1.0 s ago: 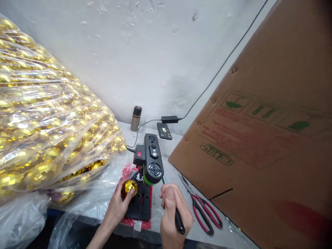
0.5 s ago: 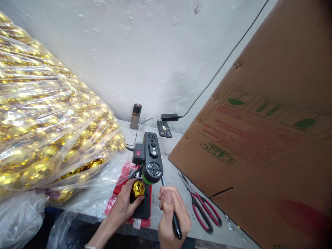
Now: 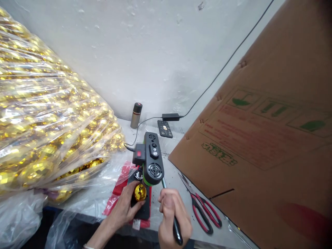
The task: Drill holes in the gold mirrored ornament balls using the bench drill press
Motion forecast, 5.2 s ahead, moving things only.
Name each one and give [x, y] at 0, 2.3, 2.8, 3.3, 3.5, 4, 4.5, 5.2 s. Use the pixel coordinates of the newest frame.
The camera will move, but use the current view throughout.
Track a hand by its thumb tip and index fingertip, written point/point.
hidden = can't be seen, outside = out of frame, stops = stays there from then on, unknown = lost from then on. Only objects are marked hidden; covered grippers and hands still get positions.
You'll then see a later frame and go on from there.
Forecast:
gold mirrored ornament ball: hidden hidden hidden [117, 178] [127, 186] [138, 193] stops
drill press lever with black grip: [173, 214] hidden hidden hidden [172, 212] [172, 213] [166, 217] [165, 217]
left hand: [141, 200]/[140, 184] [141, 213]/[139, 189] [114, 152]/[112, 152] [120, 177]/[118, 168] [128, 185]/[126, 177] [140, 198]/[138, 184] [141, 200]/[140, 189] [141, 200]/[142, 187]

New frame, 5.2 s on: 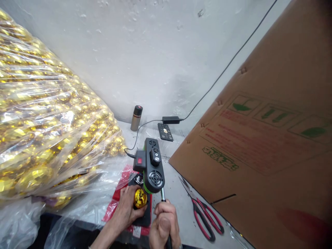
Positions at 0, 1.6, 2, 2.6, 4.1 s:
gold mirrored ornament ball: hidden hidden hidden [134, 193] [140, 200]
drill press lever with black grip: [167, 225] hidden [170, 218] [169, 221] [167, 223]
left hand: [141, 205]/[142, 191] [106, 168]/[103, 165] [107, 170]/[108, 167] [134, 200]/[137, 184] [142, 207]/[142, 191]

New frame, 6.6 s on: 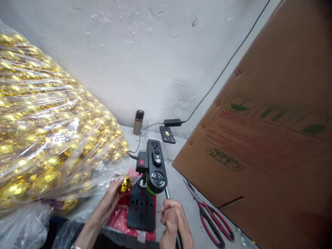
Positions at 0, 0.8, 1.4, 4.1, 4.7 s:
gold mirrored ornament ball: [125, 184] [144, 203] [144, 202] [119, 217] [119, 217]
gold mirrored ornament ball: hidden hidden hidden [118, 161] [119, 191]
drill press lever with black grip: [174, 221] [174, 225] [170, 227] [170, 222] [170, 223]
left hand: [124, 176]/[124, 176] [145, 208]/[144, 193] [147, 211]/[144, 198] [123, 160]/[121, 156] [124, 188]/[122, 182]
right hand: [172, 206]/[160, 224] [168, 211]/[157, 222] [167, 218]/[156, 228] [167, 211]/[155, 226] [167, 213]/[157, 226]

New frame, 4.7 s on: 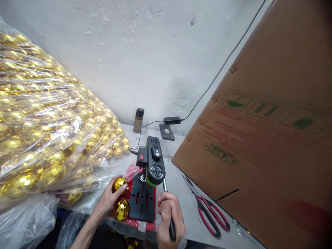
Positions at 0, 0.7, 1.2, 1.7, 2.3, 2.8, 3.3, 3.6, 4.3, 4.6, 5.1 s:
gold mirrored ornament ball: [120, 185] [135, 192] [142, 194] [144, 197] [145, 197] [145, 197] [145, 197] [146, 197] [146, 196] [146, 199] [132, 215]
drill press lever with black grip: [169, 211] [169, 214] [172, 215] [176, 215] [171, 219] [171, 219] [172, 219] [173, 219] [169, 217] [181, 209] [179, 212]
left hand: [125, 182]/[123, 177] [138, 196]/[135, 183] [142, 199]/[142, 186] [147, 202]/[146, 189] [146, 203]/[145, 191] [146, 203]/[145, 192] [147, 204]/[145, 192] [147, 204]/[147, 189] [147, 205]/[147, 189] [146, 207]/[147, 190] [131, 220]/[128, 198]
right hand: [166, 202]/[157, 214] [165, 203]/[157, 214] [167, 201]/[158, 212] [170, 195]/[161, 207] [169, 207]/[159, 216] [167, 207]/[157, 216] [166, 208]/[157, 217] [167, 208]/[158, 218] [165, 212]/[155, 221] [174, 188]/[164, 207] [172, 193]/[161, 203]

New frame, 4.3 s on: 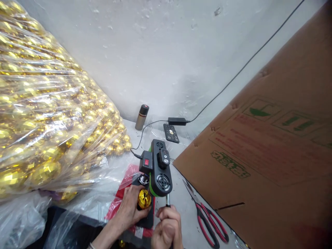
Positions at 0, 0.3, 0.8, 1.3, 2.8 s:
gold mirrored ornament ball: [144, 199] [144, 201] [129, 218] [124, 226] [127, 239]
drill press lever with black grip: [169, 225] [185, 222] [182, 226] [182, 222] [185, 218]
left hand: [144, 208]/[145, 192] [143, 210]/[146, 192] [127, 223]/[126, 201] [123, 228]/[123, 217] outside/[126, 217]
right hand: [169, 225]/[156, 232] [184, 204]/[170, 223] [181, 209]/[166, 218] [176, 210]/[174, 209] outside/[133, 225]

